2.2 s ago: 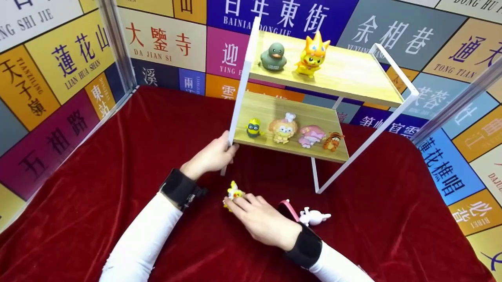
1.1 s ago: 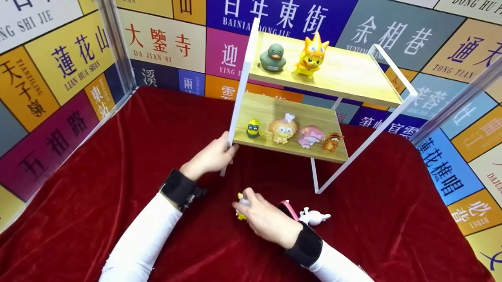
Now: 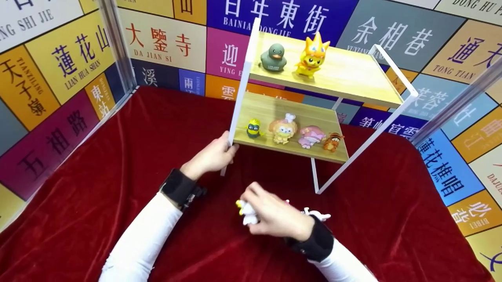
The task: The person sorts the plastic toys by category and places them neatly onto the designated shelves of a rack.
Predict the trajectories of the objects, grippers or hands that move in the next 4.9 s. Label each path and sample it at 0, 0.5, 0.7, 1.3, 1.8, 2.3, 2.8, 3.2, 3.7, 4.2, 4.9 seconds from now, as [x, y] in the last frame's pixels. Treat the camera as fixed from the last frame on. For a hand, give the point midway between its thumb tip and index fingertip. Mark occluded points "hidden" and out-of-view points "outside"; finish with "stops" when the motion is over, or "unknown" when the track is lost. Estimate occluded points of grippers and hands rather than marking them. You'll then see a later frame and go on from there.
yellow figure in white rabbit hood: [247, 211] [266, 191] [275, 187] [283, 182] [297, 178] [298, 178] [298, 182] [295, 172] [288, 174] [293, 175] [358, 75]
right hand: [251, 211] [264, 192] [269, 191] [278, 181] [294, 178] [292, 175] [288, 180] [291, 170] [289, 165] [298, 170] [362, 72]

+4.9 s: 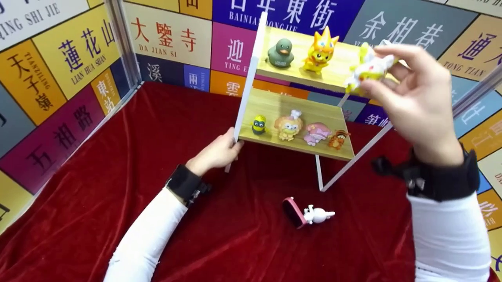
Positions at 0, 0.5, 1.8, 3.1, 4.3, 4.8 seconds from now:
yellow figure in white rabbit hood: [368, 70] [359, 62] stops
right hand: [373, 67] [370, 57] [364, 56] [322, 198] [316, 215] [314, 216]

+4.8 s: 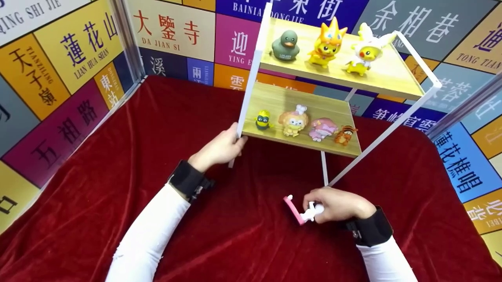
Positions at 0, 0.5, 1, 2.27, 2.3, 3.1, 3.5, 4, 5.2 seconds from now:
white rabbit on pink base: [308, 212] [305, 213] [302, 215] [298, 216] [298, 216] [297, 212] [299, 208] [299, 208] [366, 144]
right hand: [318, 213] [316, 210] [314, 210] [307, 210] [307, 209] [307, 197] [304, 192] [307, 198] [380, 119]

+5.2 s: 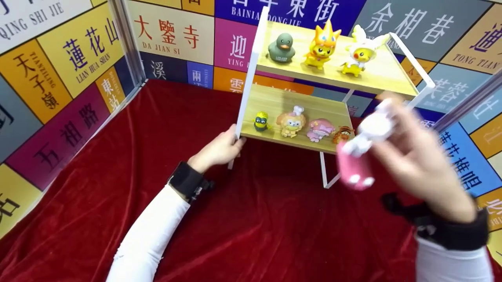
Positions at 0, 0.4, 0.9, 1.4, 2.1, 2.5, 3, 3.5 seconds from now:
white rabbit on pink base: [362, 144] [428, 60] [410, 44] [399, 48] [394, 53] stops
right hand: [375, 119] [454, 27] [428, 5] [417, 15] [408, 21] [408, 20] [433, 9] unknown

